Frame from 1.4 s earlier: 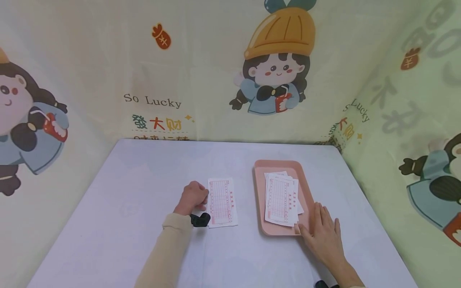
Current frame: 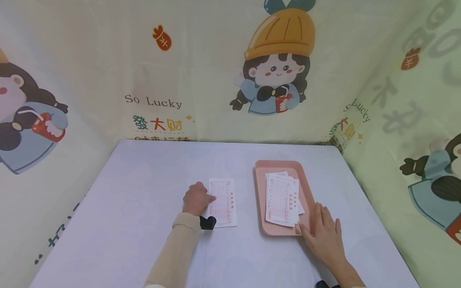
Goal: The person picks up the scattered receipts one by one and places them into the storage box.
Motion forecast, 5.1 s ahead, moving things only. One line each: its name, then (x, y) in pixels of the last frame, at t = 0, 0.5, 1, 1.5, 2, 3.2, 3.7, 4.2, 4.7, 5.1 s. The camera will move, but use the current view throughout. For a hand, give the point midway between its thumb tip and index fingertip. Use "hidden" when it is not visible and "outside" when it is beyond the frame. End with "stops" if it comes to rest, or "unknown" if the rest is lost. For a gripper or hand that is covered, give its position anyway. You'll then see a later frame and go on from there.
white receipt with red print: (223, 202) (219, 200) (216, 199) (220, 195) (227, 189) (255, 190) (268, 195) (273, 196) stops
left hand: (209, 198) (207, 196) (204, 192) (208, 187) (214, 182) (243, 180) (255, 185) (261, 186) (263, 185) (254, 181)

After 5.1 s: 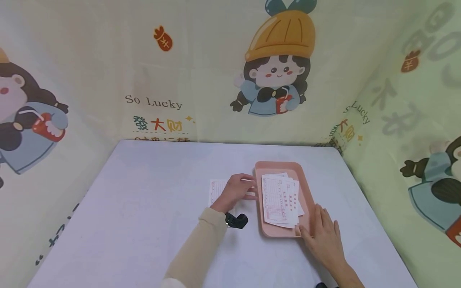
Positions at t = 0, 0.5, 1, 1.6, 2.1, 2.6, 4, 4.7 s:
white receipt with red print: (216, 191) (216, 191) (216, 191) (216, 191) (216, 191) (223, 204) stops
left hand: (254, 182) (240, 180) (224, 180) (212, 186) (206, 189) (208, 195) (210, 197) (205, 197)

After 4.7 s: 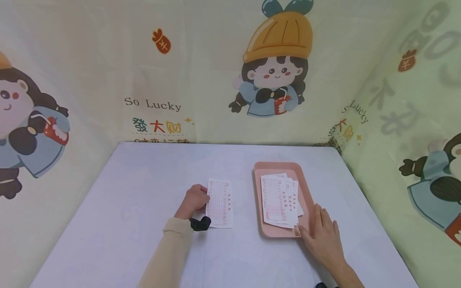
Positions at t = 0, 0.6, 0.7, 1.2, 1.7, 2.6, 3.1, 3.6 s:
white receipt with red print: (219, 204) (223, 200) (224, 199) (233, 194) (240, 191) (270, 198) (279, 201) (279, 200)
left hand: (205, 198) (210, 193) (211, 192) (220, 188) (228, 185) (258, 189) (266, 191) (263, 191)

